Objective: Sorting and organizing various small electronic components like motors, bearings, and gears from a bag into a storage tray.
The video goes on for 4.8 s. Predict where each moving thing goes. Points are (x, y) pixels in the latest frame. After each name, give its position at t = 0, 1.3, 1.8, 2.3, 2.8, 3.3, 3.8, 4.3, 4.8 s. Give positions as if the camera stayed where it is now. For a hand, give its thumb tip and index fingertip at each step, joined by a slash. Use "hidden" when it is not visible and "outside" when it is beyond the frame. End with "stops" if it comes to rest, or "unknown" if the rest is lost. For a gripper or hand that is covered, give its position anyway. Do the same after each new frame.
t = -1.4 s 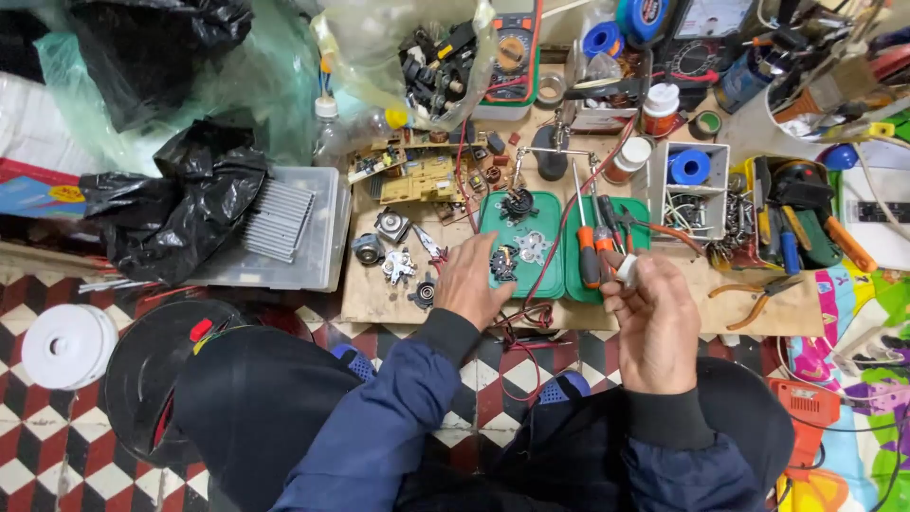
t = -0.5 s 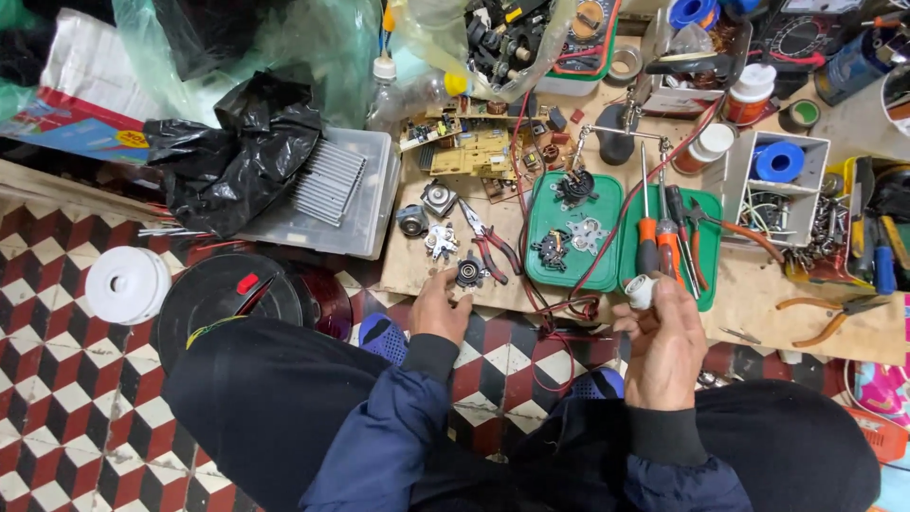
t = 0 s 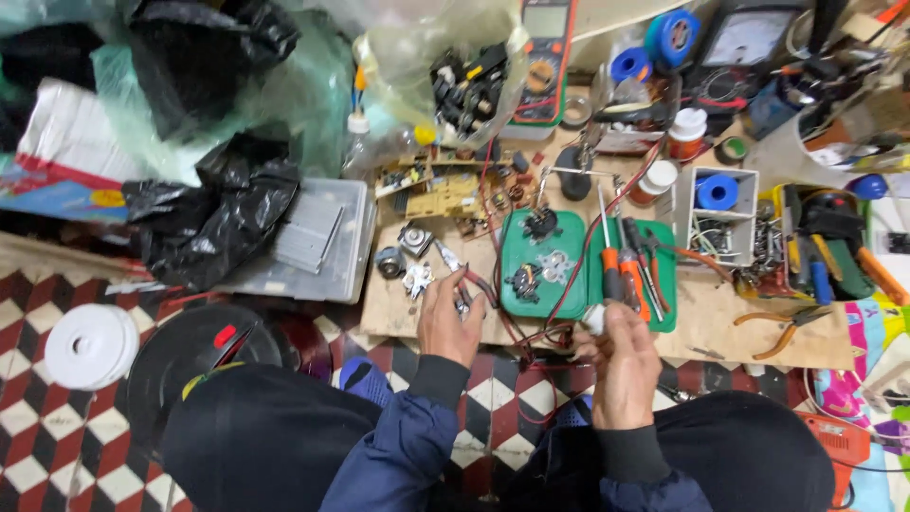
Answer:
white round plastic connector: (596, 319) (601, 314) (584, 305) (628, 315) (622, 303) (645, 272) (608, 269) (571, 293) (565, 298)
black round socket connector: (540, 222) (519, 230) (570, 272) (567, 241) stops
black ringed coupler with metal plate: (536, 230) (536, 230) (536, 230) (536, 230) (536, 230) (543, 222) (561, 263) (547, 290) (541, 297)
left hand: (479, 300)/(464, 271) (524, 243)/(520, 221) (502, 273)/(509, 264) (487, 287)/(492, 275) (532, 256)/(520, 227) (544, 237)/(539, 209) (567, 287)/(567, 238) (555, 317)/(564, 265) (545, 323)/(554, 270)
right hand: (616, 314)/(608, 304) (617, 314)/(608, 298) (605, 301)/(600, 287) (656, 313)/(636, 298) (652, 311)/(632, 285) (679, 274)/(643, 247) (593, 290)/(618, 251) (554, 317)/(576, 274) (546, 318)/(570, 279)

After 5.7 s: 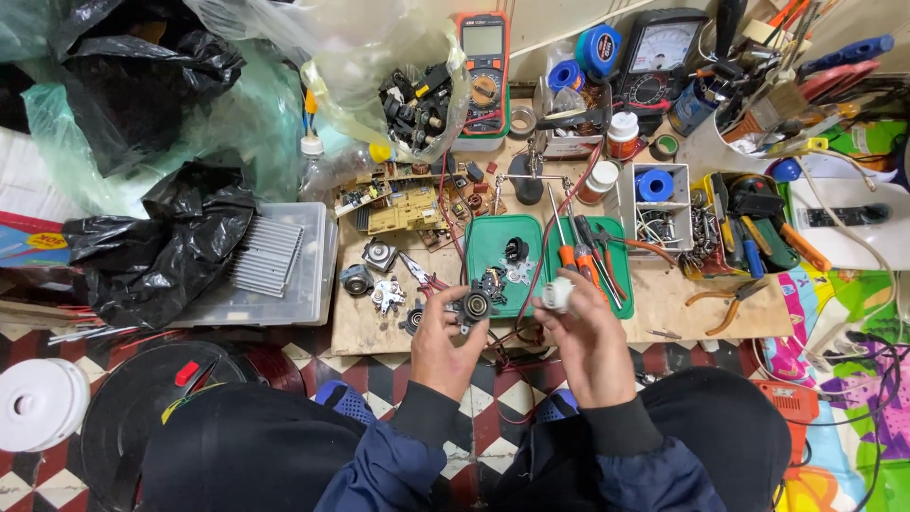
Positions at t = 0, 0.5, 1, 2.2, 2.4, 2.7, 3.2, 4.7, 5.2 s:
white round plastic connector: (557, 294) hidden hidden (541, 345) (544, 343) (548, 345) (545, 346) (540, 340) (552, 345)
black round socket connector: (516, 250) (524, 253) (536, 249) (530, 307) (527, 305) (521, 304) (517, 306) (505, 312) (511, 313)
black ringed coupler with metal plate: (475, 306) (456, 294) (452, 288) (480, 341) (481, 339) (484, 333) (477, 332) (476, 322) (487, 315)
left hand: (482, 329)/(464, 293) (471, 315)/(446, 282) (471, 309)/(443, 278) (529, 334)/(513, 296) (529, 332)/(512, 297) (521, 328)/(508, 296) (520, 328)/(506, 298) (497, 344)/(468, 265) (498, 336)/(489, 291)
right hand: (576, 294)/(559, 271) (527, 244)/(545, 234) (541, 241)/(541, 235) (525, 314)/(522, 308) (533, 307)/(522, 305) (547, 300)/(525, 301) (542, 303)/(519, 299) (496, 333)/(506, 298) (519, 333)/(519, 295)

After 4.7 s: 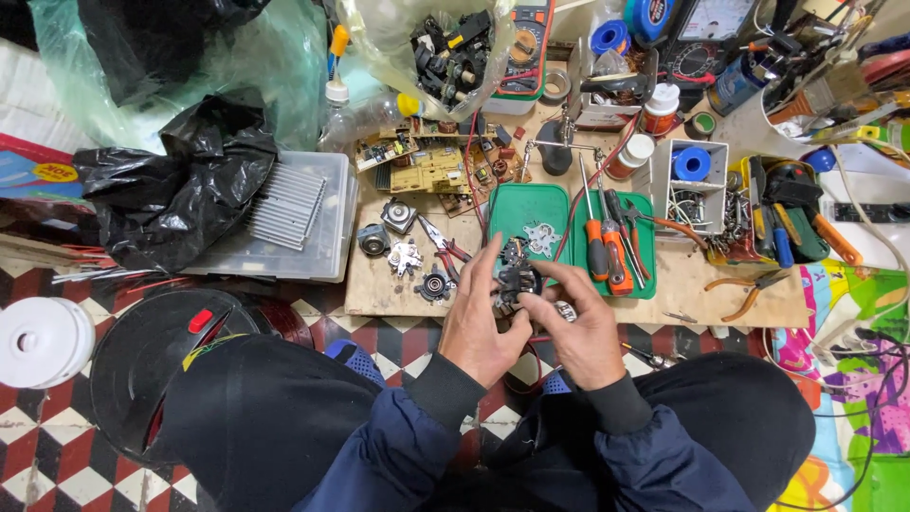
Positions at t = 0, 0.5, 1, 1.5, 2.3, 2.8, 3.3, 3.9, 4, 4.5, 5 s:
white round plastic connector: (564, 311) (576, 317) (582, 318) (576, 320) (561, 324) stops
left hand: (521, 312)/(498, 229) (523, 304)/(513, 259) (519, 306)/(510, 264) (517, 300)/(509, 259) (488, 291)/(503, 293) (489, 291)/(503, 280) (486, 292)/(500, 277) (486, 290)/(500, 280) (486, 289)/(499, 281) (485, 287)/(500, 281) (509, 290)/(501, 258)
right hand: (519, 301)/(531, 267) (542, 303)/(544, 265) (544, 306)/(548, 271) (540, 308)/(543, 274) (515, 309)/(537, 273) (507, 311)/(529, 275) (503, 314)/(526, 276) (502, 312)/(522, 275) (503, 312)/(524, 274) (504, 313)/(527, 279) (512, 311)/(533, 272)

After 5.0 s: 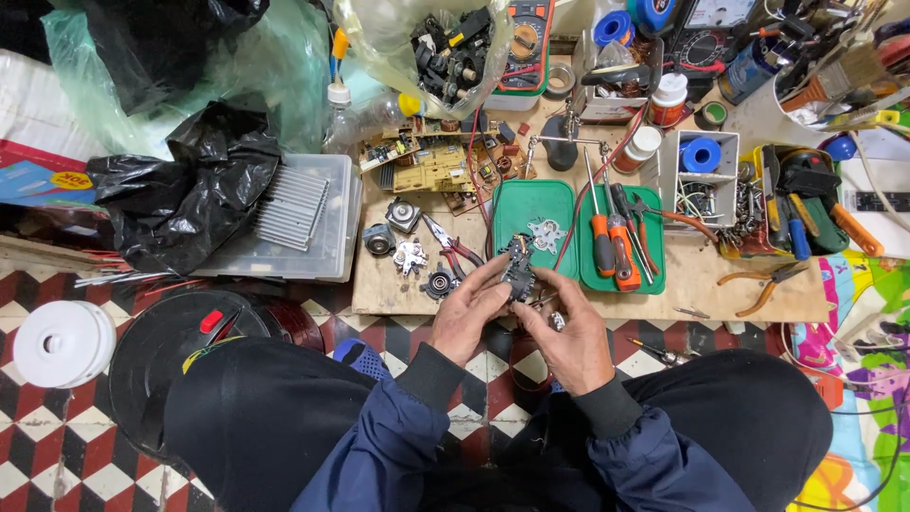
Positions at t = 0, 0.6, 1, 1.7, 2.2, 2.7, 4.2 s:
black ringed coupler with metal plate: (510, 279) (487, 270) stops
left hand: (511, 288)/(504, 255) (487, 274)/(476, 249) (482, 274)/(484, 251) (467, 268)/(482, 264) (459, 263)/(489, 266) stops
right hand: (515, 309)/(536, 269) (539, 302)/(539, 276) (553, 293)/(535, 258) (552, 295)/(539, 264) (554, 293)/(539, 264) (548, 290)/(538, 260) (544, 289)/(538, 268)

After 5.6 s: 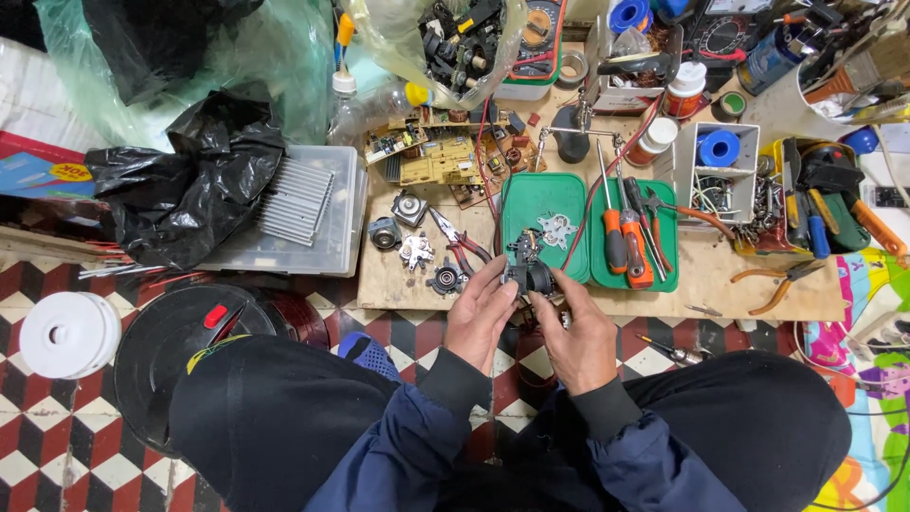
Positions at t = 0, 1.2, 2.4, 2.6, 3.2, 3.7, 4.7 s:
white round plastic connector: (564, 319) (545, 331) (558, 323) (558, 324) (558, 318) (561, 322) (549, 337)
black round socket connector: (537, 277) (509, 282) (519, 283) (518, 283) (523, 281) (525, 282) (527, 290)
left hand: (518, 287)/(505, 256) (487, 272)/(497, 258) (501, 281)/(502, 255) (497, 279)/(498, 253) (492, 277)/(512, 255) stops
right hand: (530, 298)/(550, 269) (516, 308)/(534, 261) (518, 303)/(535, 273) (520, 304)/(537, 271) (522, 302)/(540, 275) (526, 302)/(538, 277) (544, 295)/(526, 272)

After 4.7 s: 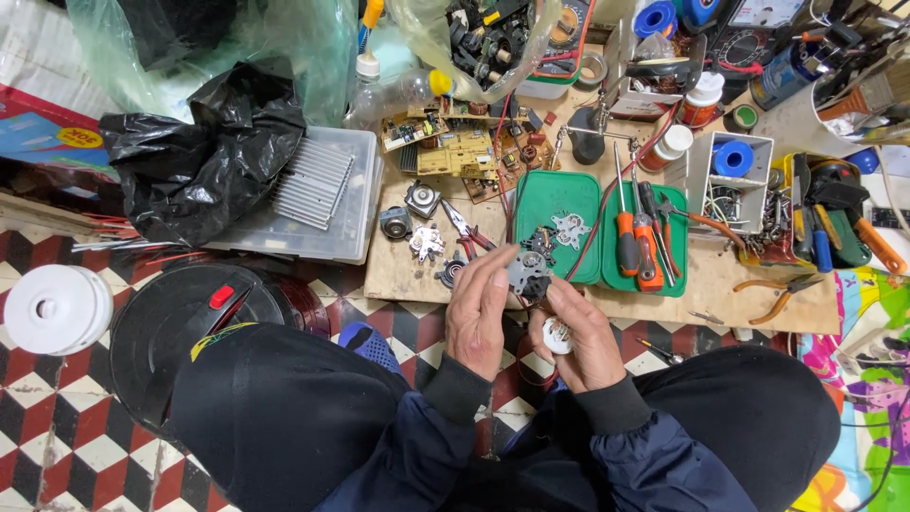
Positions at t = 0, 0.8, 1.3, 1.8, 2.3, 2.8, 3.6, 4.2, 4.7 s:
white round plastic connector: (557, 336) (561, 335) (595, 306) (604, 305) hidden hidden hidden (631, 217) (612, 288)
black round socket connector: (537, 287) (547, 271) (553, 260) (556, 264) (541, 267) hidden hidden hidden hidden
black ringed coupler with metal plate: (528, 273) (539, 286) (547, 277) (551, 277) (536, 279) (561, 254) (546, 183) (558, 185) (558, 185)
left hand: (502, 273)/(518, 246) (552, 315)/(527, 239) (551, 301)/(540, 240) (548, 292)/(549, 244) (542, 295)/(526, 255) (559, 271)/(546, 237) (442, 297)/(421, 283) (465, 288)/(439, 267) (465, 291)/(435, 267)
right hand: (555, 293)/(537, 270) (587, 274)/(546, 286) (547, 297)/(557, 245) (562, 294)/(572, 242) (564, 293)/(564, 254) (578, 260)/(572, 232) (553, 177)/(567, 175) (647, 176)/(620, 179) (634, 268)/(615, 268)

